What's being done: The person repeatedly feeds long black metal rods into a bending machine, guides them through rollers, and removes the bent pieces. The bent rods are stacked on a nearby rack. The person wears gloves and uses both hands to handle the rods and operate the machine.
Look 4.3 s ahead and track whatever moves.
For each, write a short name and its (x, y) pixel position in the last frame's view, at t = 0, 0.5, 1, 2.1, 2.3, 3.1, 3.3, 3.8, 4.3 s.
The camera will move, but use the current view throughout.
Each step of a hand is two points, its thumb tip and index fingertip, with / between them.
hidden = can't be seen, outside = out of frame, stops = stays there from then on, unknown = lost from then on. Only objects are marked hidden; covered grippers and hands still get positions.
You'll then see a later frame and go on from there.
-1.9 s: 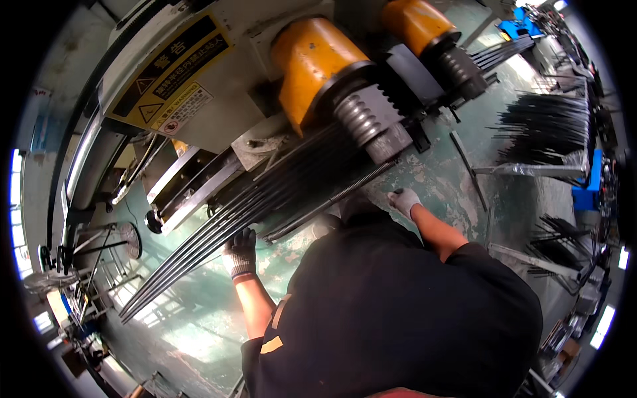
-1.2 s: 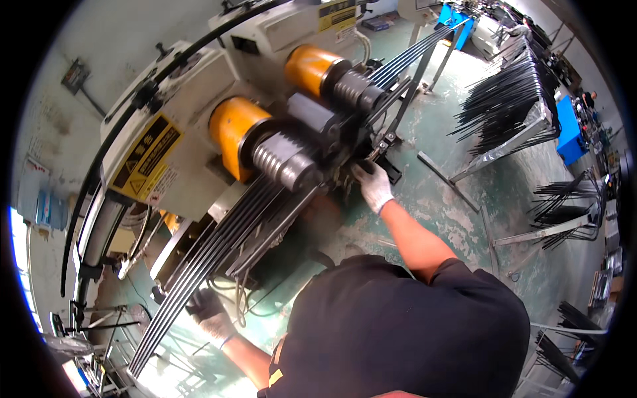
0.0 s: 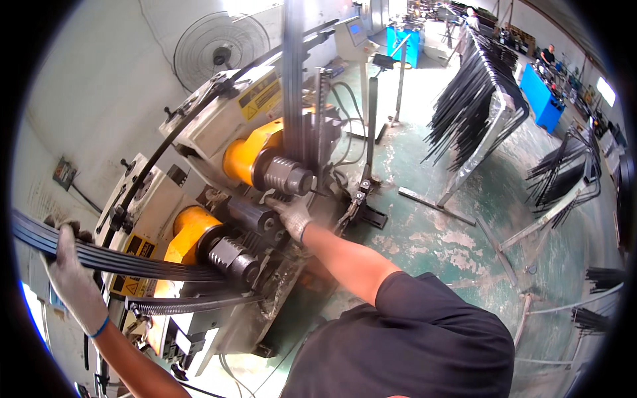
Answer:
bundle of black metal rods: (261, 224) (263, 220) (265, 220) (264, 230) (271, 231) (272, 236) (266, 230) (328, 247) (545, 239)
left hand: (66, 231)/(68, 227) (110, 183)/(106, 181) (109, 182)/(103, 178) (105, 206)/(99, 194) (112, 209)/(110, 200) (128, 228)/(126, 211) (129, 213)/(124, 207) (160, 272)/(151, 261) (396, 310)/(399, 298)
right hand: (269, 200)/(271, 195) (268, 205)/(269, 194) (267, 202)/(270, 191) (269, 211)/(271, 208) (275, 209)/(275, 211) (278, 210)/(274, 208) (277, 211)/(272, 210) (329, 215)/(324, 211) (544, 220)/(538, 229)

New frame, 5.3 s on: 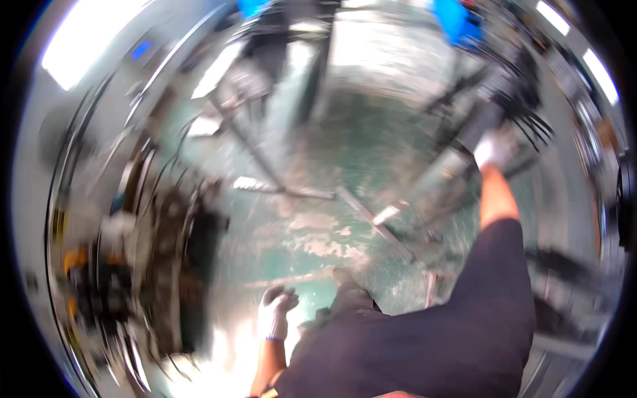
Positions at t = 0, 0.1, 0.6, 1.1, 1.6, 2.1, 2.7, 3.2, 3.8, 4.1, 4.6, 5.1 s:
bundle of black metal rods: (503, 111) (492, 91) hidden hidden hidden hidden hidden hidden hidden hidden hidden hidden
bundle of black metal rods: hidden hidden hidden hidden hidden hidden outside outside outside (119, 379) (110, 349) (112, 333)
left hand: (284, 296)/(283, 288) (282, 306)/(280, 298) (267, 393)/(263, 388) outside outside outside outside outside unknown
right hand: (483, 116)/(494, 106) (468, 143)/(478, 135) (247, 330)/(242, 321) outside outside outside outside (137, 349)/(138, 348) (127, 268)/(124, 262) (115, 313)/(114, 315) (103, 261)/(106, 264) (98, 295)/(105, 293)

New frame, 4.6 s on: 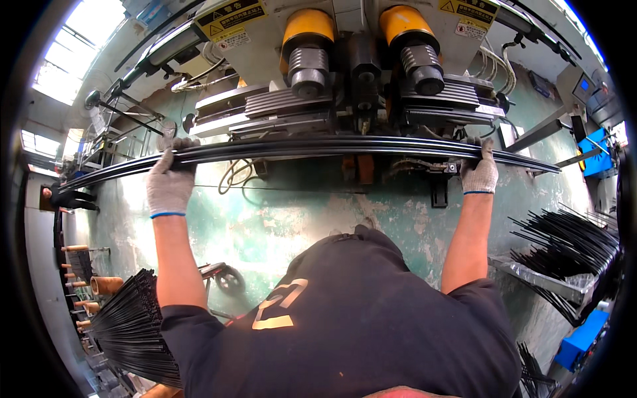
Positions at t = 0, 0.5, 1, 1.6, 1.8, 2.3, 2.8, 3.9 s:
bundle of black metal rods: (333, 145) (346, 118) (362, 110) (361, 106) (336, 90) (331, 84) (267, 92) (137, 120)
left hand: (166, 148)/(173, 141) (169, 139)/(180, 140) (217, 117)/(224, 115) (196, 117)/(204, 113) (211, 114)/(222, 109) (204, 115)/(213, 110) (171, 131)/(183, 122) (127, 154)/(130, 150)
right hand: (489, 141)/(479, 139) (426, 106)/(420, 113) (384, 87)/(381, 81) (382, 98)/(393, 95) (403, 117)/(403, 117) (404, 159)/(404, 161) (384, 174)/(385, 175) (329, 198)/(332, 203)

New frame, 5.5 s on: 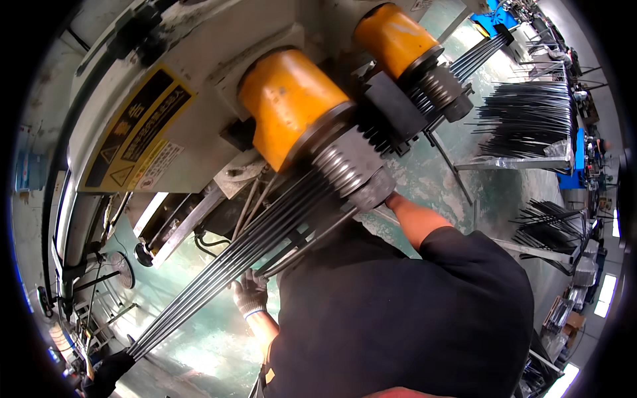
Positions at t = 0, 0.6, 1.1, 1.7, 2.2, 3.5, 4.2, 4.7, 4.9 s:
bundle of black metal rods: (373, 149) (381, 114) (381, 114) (438, 152) (435, 150) (369, 106) (362, 115) (360, 127) (358, 128)
left hand: (231, 282)/(236, 271) (240, 259)/(246, 250) (196, 248)/(203, 236) (103, 322)/(101, 289) unknown
right hand: (364, 190)/(367, 187) (387, 247)/(391, 248) (383, 227)/(386, 225) (407, 212)/(406, 208) (425, 130)/(415, 123) (402, 95)/(399, 78) (405, 92)/(401, 82) (384, 101)/(380, 92) (383, 103)/(379, 95)

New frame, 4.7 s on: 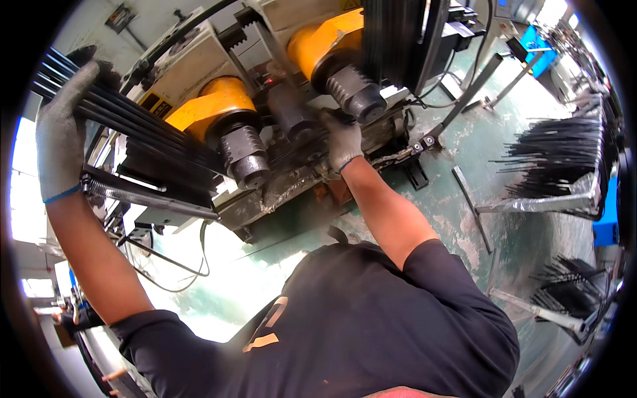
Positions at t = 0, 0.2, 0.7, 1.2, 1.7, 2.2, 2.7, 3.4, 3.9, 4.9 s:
bundle of black metal rods: (307, 139) (304, 141) (308, 145) (303, 141) (447, 238) (549, 329) (572, 318) hidden hidden hidden
left hand: (89, 71)/(100, 66) (86, 73)/(100, 70) (83, 102)/(93, 71) (74, 98)/(87, 67) (205, 275)/(191, 228) (488, 277)/(493, 269) (521, 287)/(519, 282) (405, 367)/(402, 363) outside outside
right hand: (325, 115)/(326, 107) (324, 117)/(325, 111) (324, 116)/(322, 112) (326, 116)/(323, 111) (486, 239)/(483, 238) (577, 330)/(575, 331) (581, 322)/(581, 324) (496, 311)/(499, 303) (322, 359)/(314, 334) outside

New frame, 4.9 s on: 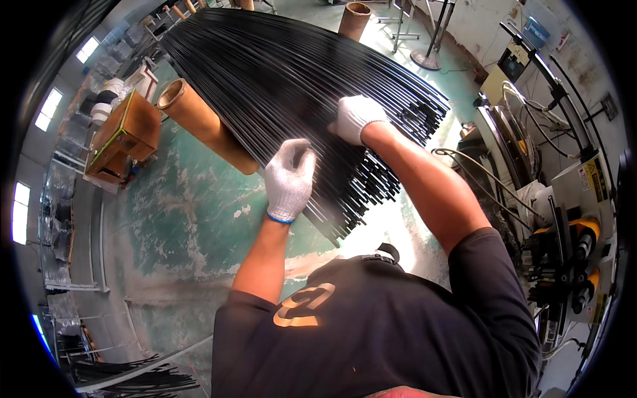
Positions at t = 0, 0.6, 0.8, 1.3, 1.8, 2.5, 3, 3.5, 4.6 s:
bundle of black metal rods: (279, 70) (286, 64) (319, 78) (426, 171) (547, 254) (564, 244) (567, 257) (565, 264) (561, 271)
left hand: (312, 152)/(309, 146) (308, 149)/(306, 144) (305, 135)/(308, 133) (340, 77)/(358, 89) (539, 120)/(538, 123) (534, 118)/(535, 122) (537, 125)/(538, 132) (537, 134)/(538, 140) (536, 133)/(535, 141)
right hand: (334, 127)/(347, 118) (357, 116)/(379, 122) (433, 165)/(449, 169) (531, 324)/(533, 333) (535, 344)/(539, 337) (564, 305)/(565, 302) (567, 298)/(563, 302) (570, 295)/(565, 297) (565, 290)/(563, 288)

